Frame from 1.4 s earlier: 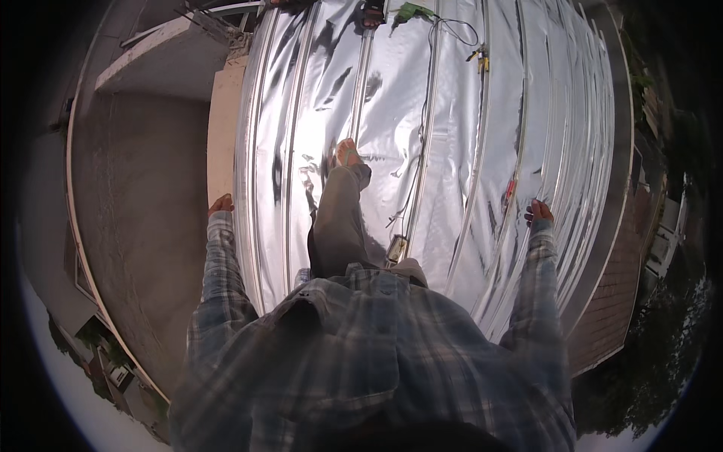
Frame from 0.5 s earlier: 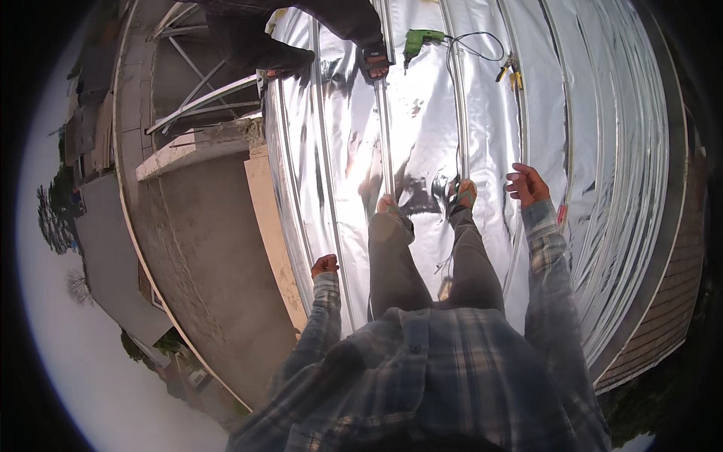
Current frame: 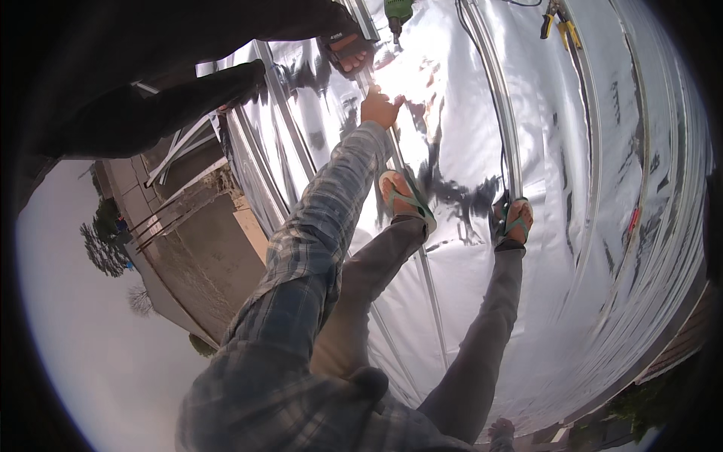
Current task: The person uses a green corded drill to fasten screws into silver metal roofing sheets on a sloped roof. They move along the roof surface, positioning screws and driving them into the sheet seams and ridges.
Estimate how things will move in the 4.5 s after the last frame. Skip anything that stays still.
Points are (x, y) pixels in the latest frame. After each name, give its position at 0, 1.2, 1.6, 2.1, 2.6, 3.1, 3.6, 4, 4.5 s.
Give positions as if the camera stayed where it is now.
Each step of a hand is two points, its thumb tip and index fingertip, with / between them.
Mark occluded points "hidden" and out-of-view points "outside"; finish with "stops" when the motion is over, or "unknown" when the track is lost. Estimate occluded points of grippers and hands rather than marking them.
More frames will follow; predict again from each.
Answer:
green corded drill: (398, 9) (429, 430) outside hidden outside (587, 256) (582, 267) (584, 307) (569, 297)
left hand: (403, 102)/(379, 90) (403, 430)/(401, 429) outside outside outside (521, 192)/(525, 181) (550, 123)/(563, 117) (538, 144)/(560, 144) (567, 166)/(572, 167)
right hand: (505, 411)/(505, 411) (569, 317)/(565, 300) (474, 438)/(440, 404) unknown

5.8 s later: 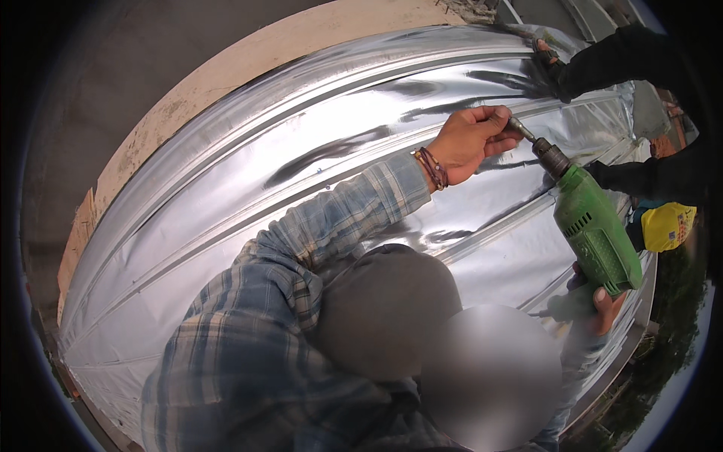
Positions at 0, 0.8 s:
green corded drill: (590, 221) (557, 228)
blue roofing screw: (507, 116) (509, 159)
left hand: (507, 113)/(516, 120) (515, 150)/(512, 153)
right hand: (605, 290)/(613, 253) (568, 292)/(550, 272)

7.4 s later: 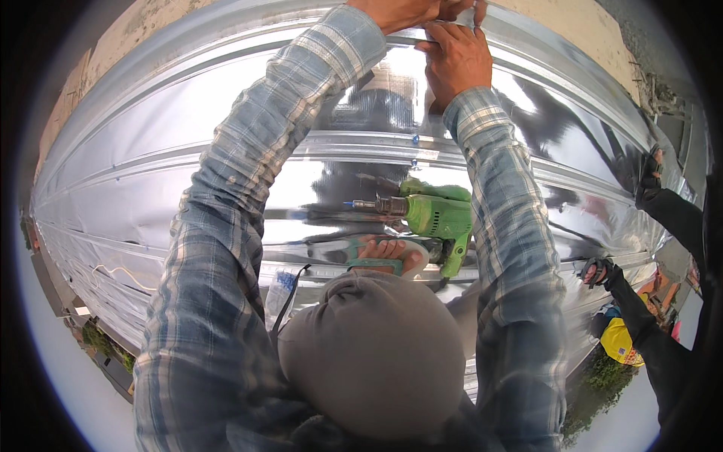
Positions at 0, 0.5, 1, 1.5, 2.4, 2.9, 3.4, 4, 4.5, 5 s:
green corded drill: (435, 214) (435, 214) (435, 214) (435, 214) (469, 226) (558, 152) (548, 107) (515, 75) (473, 5) outside
blue roofing screw: (348, 205) (348, 205) (348, 205) (348, 205) (375, 184) (470, 59) (453, 36) (421, 28) (411, 12) (408, 16)
right hand: (429, 42)/(431, 29) (415, 48)/(424, 34) (462, 138)/(480, 115) (471, 235)/(470, 224) (485, 248)/(482, 217) (535, 198)/(548, 173) (519, 170)/(543, 144) (500, 149)/(538, 123) (476, 122)/(518, 73) (472, 126)/(511, 80)

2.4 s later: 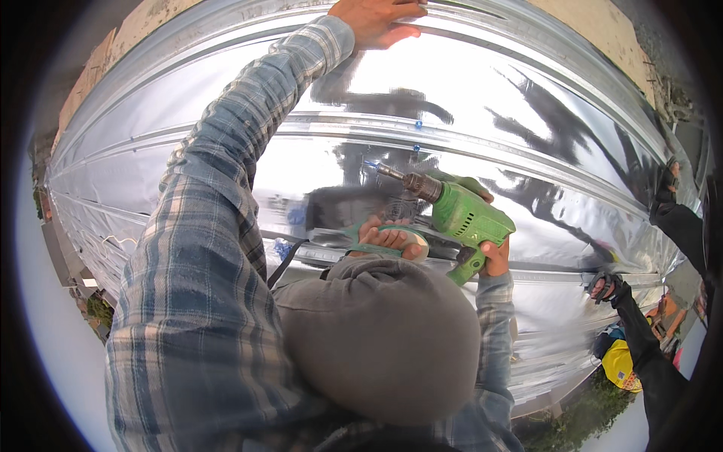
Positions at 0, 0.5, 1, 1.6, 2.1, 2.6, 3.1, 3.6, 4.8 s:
green corded drill: (465, 216) (553, 132) (527, 71) (475, 31) outside outside outside outside outside
blue roofing screw: (372, 165) (460, 38) (438, 15) (407, 8) outside outside (400, 3) (408, 10) (421, 38)
left hand: (418, 30)/(422, 11) (403, 42)/(411, 23) (404, 44)/(414, 24) (417, 46)/(428, 27) (408, 46)/(426, 28) (408, 49)/(420, 34) (401, 62)/(403, 55) (393, 65)/(390, 68) (397, 61)/(399, 53)
right hand: (484, 244)/(486, 213) (533, 189)/(551, 166) (510, 151)/(541, 129) (487, 125)/(531, 103) (455, 93)/(506, 49) (449, 95)/(499, 55) (456, 93)/(501, 46) (457, 99)/(496, 36) (452, 111)/(485, 45)

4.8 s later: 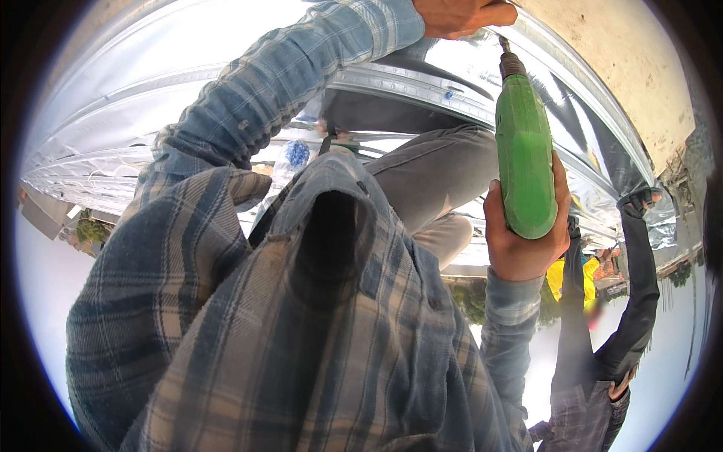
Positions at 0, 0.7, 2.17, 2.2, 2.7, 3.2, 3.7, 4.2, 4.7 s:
green corded drill: (524, 149) (541, 171) (439, 327) (436, 324) (439, 311) (449, 342) (473, 318) (444, 316) (427, 324)
blue roofing screw: (500, 37) (496, 54) stops
blue roofing screw: hidden hidden hidden hidden hidden (308, 386) (285, 339) (288, 261) (289, 265)
left hand: (456, 16)/(460, 6) (489, 17)/(502, 9) (280, 336)/(291, 325) (280, 331)/(289, 319) (282, 319)/(285, 313) (300, 391)/(305, 388) (277, 342)/(286, 336) (275, 266)/(288, 254) (286, 272)/(295, 258)
right hand: (498, 187)/(552, 151) (527, 212)/(569, 172) (427, 362)/(460, 329) (422, 357)/(453, 323) (436, 345)/(464, 304) (450, 373)/(483, 333) (466, 355)/(500, 312) (443, 352)/(475, 307) (428, 357)/(459, 317)

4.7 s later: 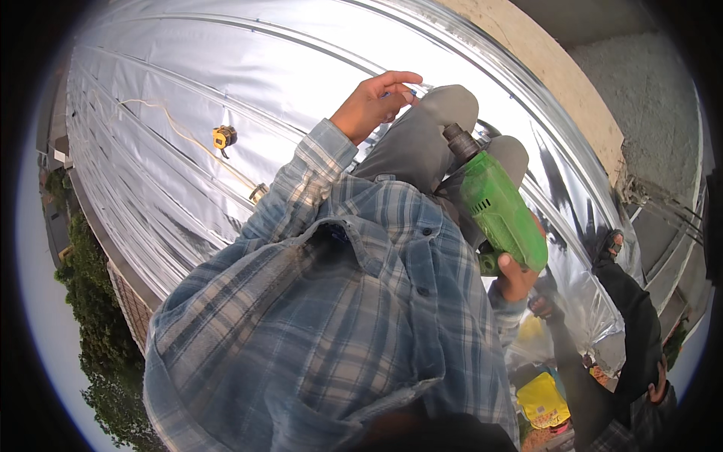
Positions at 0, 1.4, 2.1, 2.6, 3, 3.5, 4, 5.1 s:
green corded drill: (498, 208) (555, 123) (547, 105) (551, 106) (552, 108) (548, 107) (549, 104) (535, 83)
blue roofing screw: (413, 94) (528, 84) (523, 77) (516, 73) (513, 76) (512, 75) (512, 76) hidden
left hand: (407, 97)/(419, 94) (491, 98)/(507, 89) (391, 43)/(360, 44) (344, 65)/(325, 75) (341, 67)/(325, 80) (342, 64)/(329, 77) (342, 66)/(329, 77) (366, 74)/(369, 75)
right hand: (505, 259)/(520, 214) (555, 136)/(566, 129) (544, 116)/(557, 105) (551, 120)/(559, 101) (556, 122)/(561, 101) (551, 121)/(557, 100) (555, 120)/(556, 93) (530, 84)/(543, 78)

